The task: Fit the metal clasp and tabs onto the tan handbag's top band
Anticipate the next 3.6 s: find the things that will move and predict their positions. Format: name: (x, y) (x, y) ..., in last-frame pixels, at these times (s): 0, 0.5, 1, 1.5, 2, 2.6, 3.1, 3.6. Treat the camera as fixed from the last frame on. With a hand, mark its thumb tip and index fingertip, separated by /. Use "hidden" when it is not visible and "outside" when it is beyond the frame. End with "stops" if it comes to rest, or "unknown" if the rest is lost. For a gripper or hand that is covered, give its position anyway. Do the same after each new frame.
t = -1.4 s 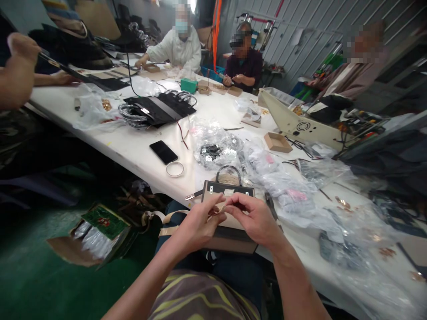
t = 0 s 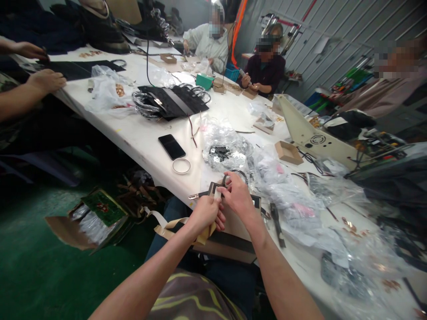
long tape strip with tan paper backing: (183, 224) (183, 225) (173, 235) (186, 231) (215, 235) (204, 229) (204, 232) (207, 232)
left hand: (221, 199)/(224, 209) (222, 203)/(225, 215) (227, 220)/(226, 234) (249, 231)/(243, 232) (281, 229)/(272, 246) (262, 215)/(262, 231) (256, 210)/(263, 222) (255, 212)/(265, 220)
right hand: (222, 188)/(220, 180) (217, 192)/(217, 200) (229, 187)/(223, 188) (246, 224)/(241, 221) (291, 223)/(283, 226) (263, 203)/(258, 207) (260, 200)/(257, 204) (259, 199)/(255, 204)

